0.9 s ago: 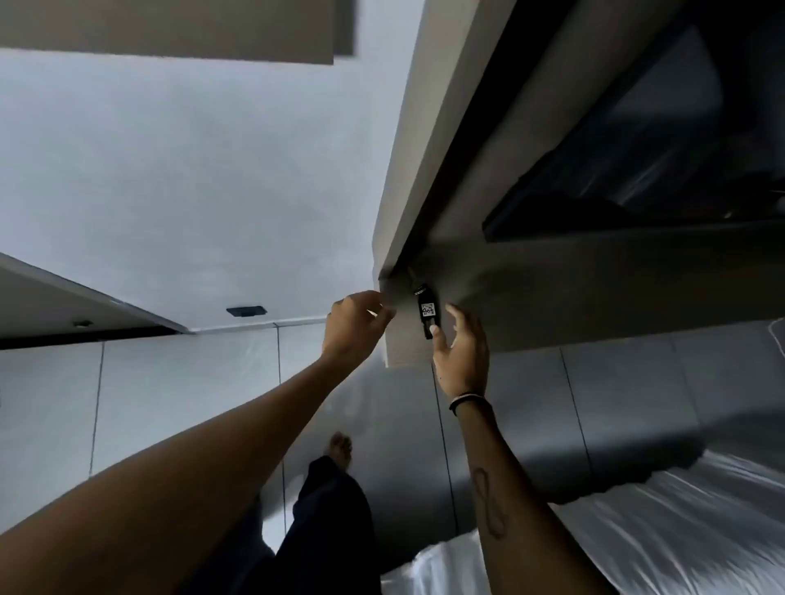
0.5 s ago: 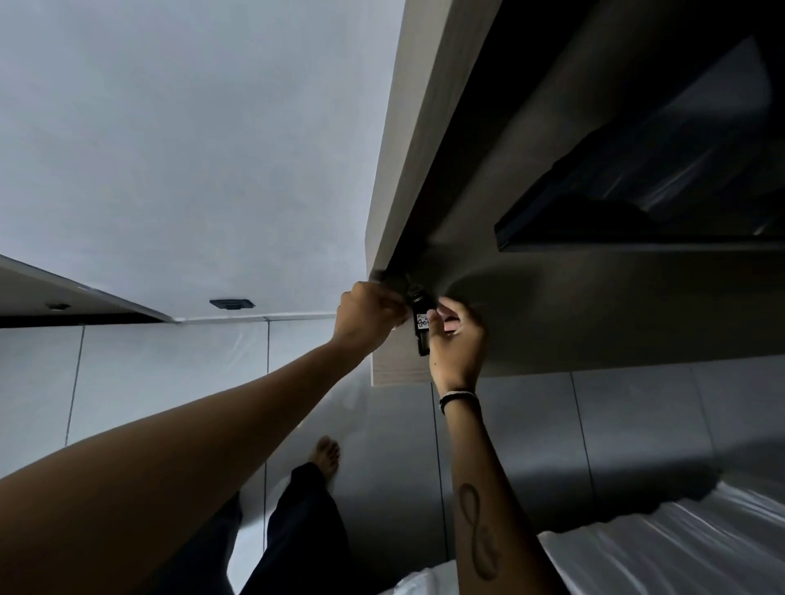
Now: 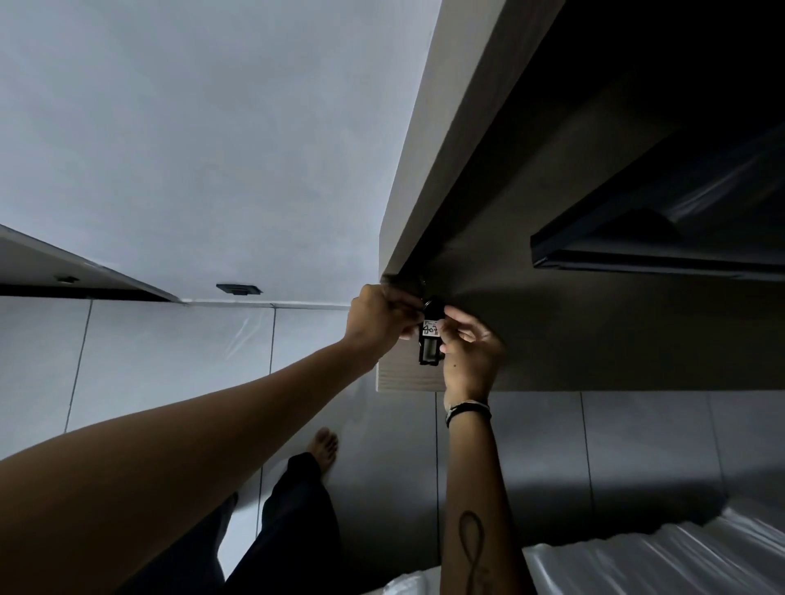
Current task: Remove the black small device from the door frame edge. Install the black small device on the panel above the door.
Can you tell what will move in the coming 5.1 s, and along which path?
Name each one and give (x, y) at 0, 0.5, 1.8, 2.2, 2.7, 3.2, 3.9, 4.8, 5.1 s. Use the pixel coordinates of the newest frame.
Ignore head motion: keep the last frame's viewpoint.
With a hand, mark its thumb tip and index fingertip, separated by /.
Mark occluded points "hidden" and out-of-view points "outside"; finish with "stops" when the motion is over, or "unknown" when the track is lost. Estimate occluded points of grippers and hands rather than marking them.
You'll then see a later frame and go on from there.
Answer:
small black key fob with white label: (430, 331) (362, 342) hidden hidden hidden hidden hidden hidden hidden
left hand: (414, 319)/(421, 311) (352, 324)/(358, 316) unknown
right hand: (441, 323)/(444, 311) (372, 333)/(375, 319) unknown

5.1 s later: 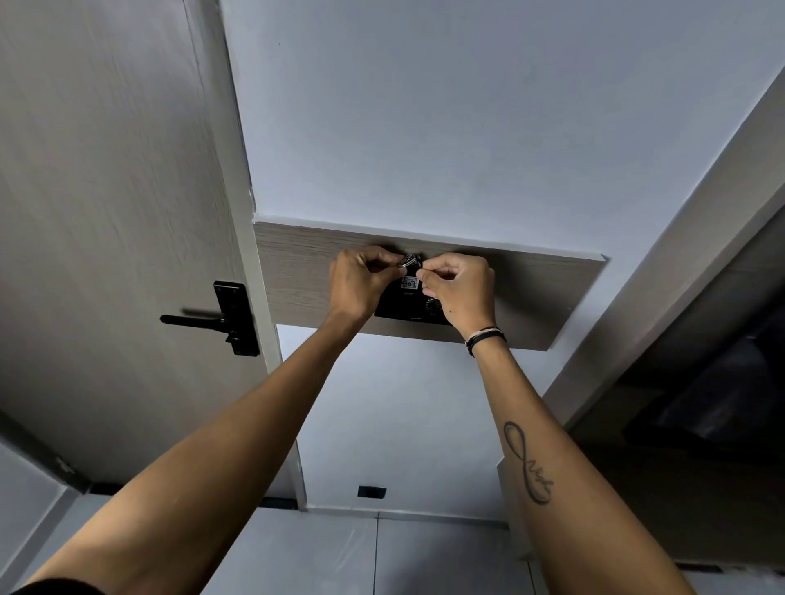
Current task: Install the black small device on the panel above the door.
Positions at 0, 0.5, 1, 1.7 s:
left hand: (400, 271)/(399, 265) (398, 271)/(397, 265) (399, 276)/(398, 269) (390, 277)/(387, 252)
right hand: (421, 274)/(422, 270) (422, 273)/(421, 271) (423, 280)/(423, 280) (439, 269)/(448, 254)

